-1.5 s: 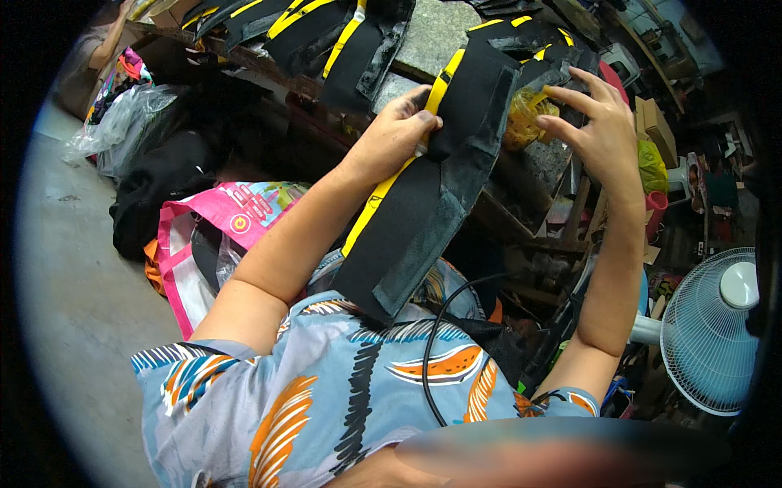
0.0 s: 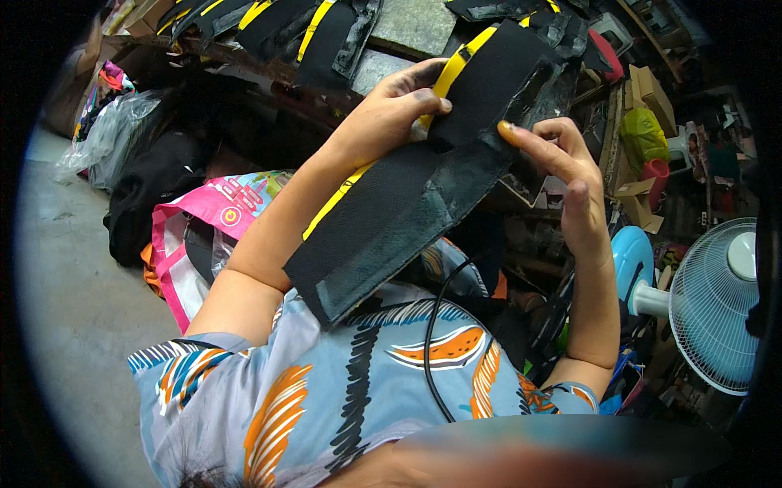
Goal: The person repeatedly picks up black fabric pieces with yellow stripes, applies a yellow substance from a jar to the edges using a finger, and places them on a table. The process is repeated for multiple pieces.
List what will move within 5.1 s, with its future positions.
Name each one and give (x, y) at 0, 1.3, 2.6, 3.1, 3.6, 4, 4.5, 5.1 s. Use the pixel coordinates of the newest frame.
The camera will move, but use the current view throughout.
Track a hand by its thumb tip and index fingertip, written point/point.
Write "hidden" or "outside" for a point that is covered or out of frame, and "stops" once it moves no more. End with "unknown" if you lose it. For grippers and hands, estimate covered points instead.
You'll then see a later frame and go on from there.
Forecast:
black fabric piece with yellow stripe: (437, 165) (443, 167) (438, 141) (421, 113) (437, 116) (452, 95) (461, 102) (465, 54)
left hand: (446, 100)/(452, 63) (445, 97)/(455, 58) (432, 69)/(440, 37) (392, 48)/(400, 24) (412, 50)/(428, 45) (414, 38)/(423, 7) (427, 38)/(441, 10) (417, 25)/(467, 40)
right hand: (589, 183)/(519, 125) (617, 173)/(550, 108) (511, 190)/(498, 109) (510, 96)/(525, 65) (565, 97)/(555, 83) (568, 170)/(502, 106) (581, 155)/(518, 85) (530, 102)/(528, 62)

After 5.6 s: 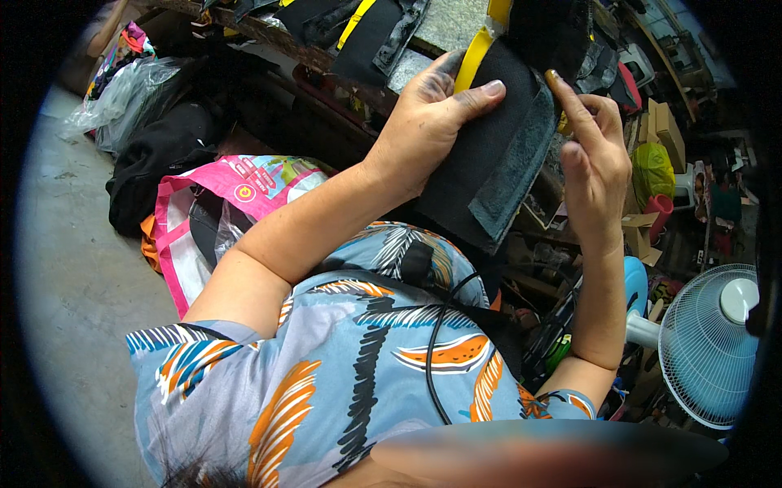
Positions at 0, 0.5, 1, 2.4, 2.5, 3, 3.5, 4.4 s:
black fabric piece with yellow stripe: (525, 59) (509, 48) (485, 18) (510, 27) (506, 26) (514, 17) (496, 11) (501, 31)
left hand: (498, 84)/(496, 63) (478, 72)/(481, 52) (467, 64)/(461, 31) (493, 48)/(502, 34) (492, 48)/(499, 32) (503, 60)/(507, 42) (487, 45)/(488, 23) (493, 57)/(497, 24)
right hand: (553, 151)/(556, 85) (520, 173)/(541, 105) (543, 118)/(560, 93) (621, 214)/(536, 129) (588, 242)/(534, 143) (572, 216)/(535, 121) (559, 108)/(569, 103) (532, 236)/(516, 130)

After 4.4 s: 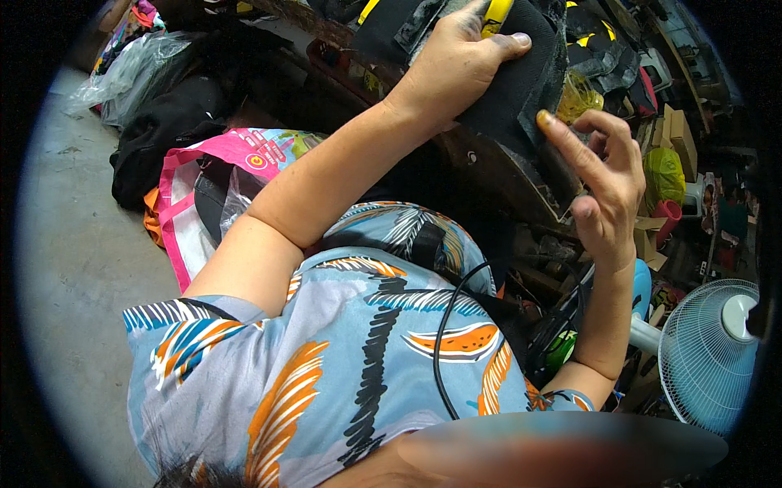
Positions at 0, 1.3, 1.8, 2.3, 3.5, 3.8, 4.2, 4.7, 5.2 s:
black fabric piece with yellow stripe: (535, 18) outside (525, 7) (523, 20) outside outside outside outside outside
left hand: (526, 41)/(530, 11) (493, 18)/outside (508, 30)/(518, 16) (513, 35)/(523, 16) outside (474, 9)/outside (473, 4)/outside outside outside
right hand: (559, 221)/(545, 116) (639, 96)/(609, 93) (642, 201)/(554, 110) (537, 245)/(527, 126) (627, 128)/(620, 112) (625, 130)/(625, 113) (631, 131)/(630, 110) (632, 131)/(630, 109) (626, 128)/(625, 108)

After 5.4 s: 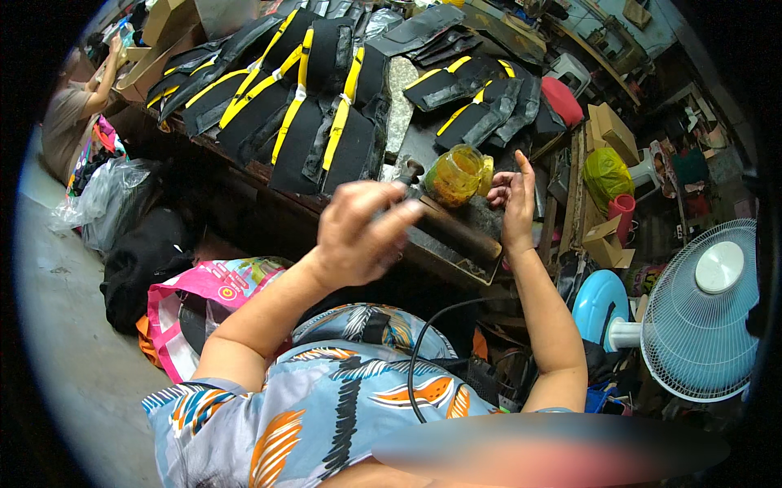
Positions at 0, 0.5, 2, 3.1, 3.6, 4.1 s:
black fabric piece with yellow stripe: (496, 110) (496, 110) (496, 110) (496, 110) (516, 118) (508, 117)
left hand: (400, 228)/(414, 201) (415, 238)/(428, 216) (420, 250)/(430, 207) (423, 271)/(430, 229) (425, 272)/(431, 233) (428, 279)/(434, 238)
right hand: (519, 172)/(516, 152) (516, 170)/(515, 151) (536, 141)/(566, 138) (511, 131)/(542, 101) (547, 112)/(565, 90) (517, 102)/(539, 78)

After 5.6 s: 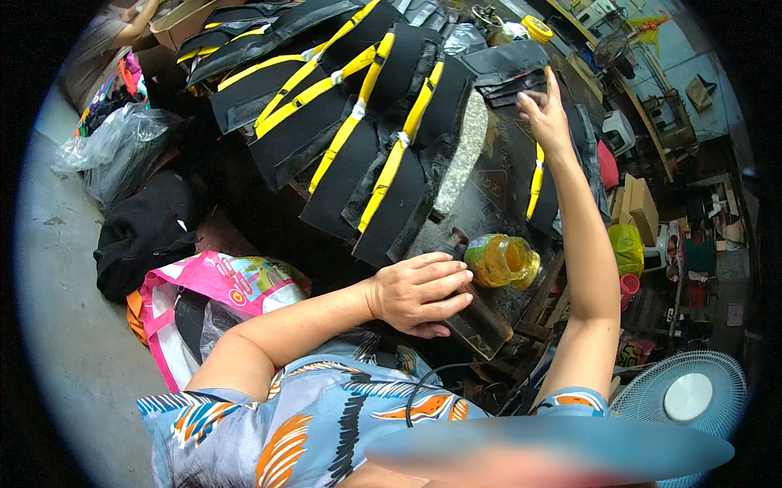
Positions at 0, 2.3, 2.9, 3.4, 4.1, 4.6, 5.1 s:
black fabric piece with yellow stripe: hidden hidden (467, 457) (387, 398) (385, 394) (381, 403) (384, 411)
left hand: (450, 332)/(469, 297) (467, 269)/(471, 254) (446, 406)/(496, 337) (439, 280)/(445, 219) (446, 280)/(459, 246) (445, 298)/(462, 258) (448, 324)/(466, 276)

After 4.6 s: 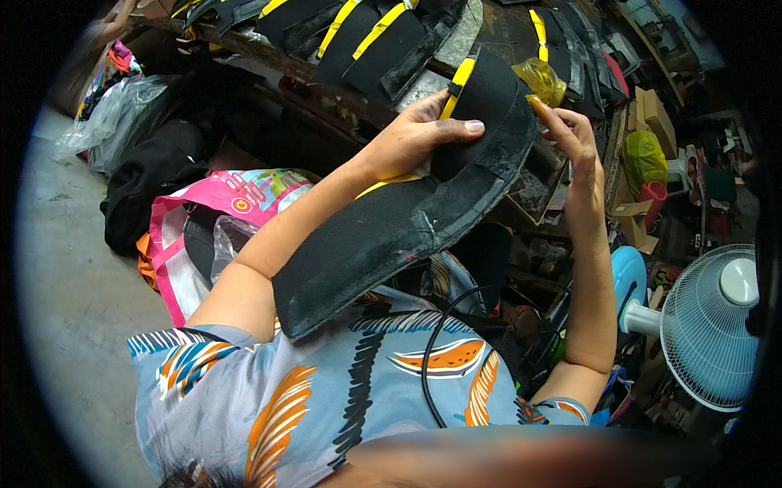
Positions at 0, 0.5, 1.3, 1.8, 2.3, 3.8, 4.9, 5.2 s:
black fabric piece with yellow stripe: (434, 201) (438, 209) (440, 207) (442, 203) (441, 208) (444, 188) (449, 134) (469, 127)
left hand: (478, 128)/(486, 105) (489, 142)/(495, 118) (487, 140)/(492, 118) (487, 139)/(491, 112) (483, 141)/(488, 112) (479, 110)/(486, 90) (448, 41)/(451, 34) (470, 39)/(476, 35)
right hand: (595, 152)/(541, 106) (573, 164)/(547, 103) (556, 218)/(517, 161) (583, 167)/(568, 115) (608, 180)/(554, 129) (503, 229)/(515, 165) (588, 58)/(572, 49) (646, 99)/(576, 86)

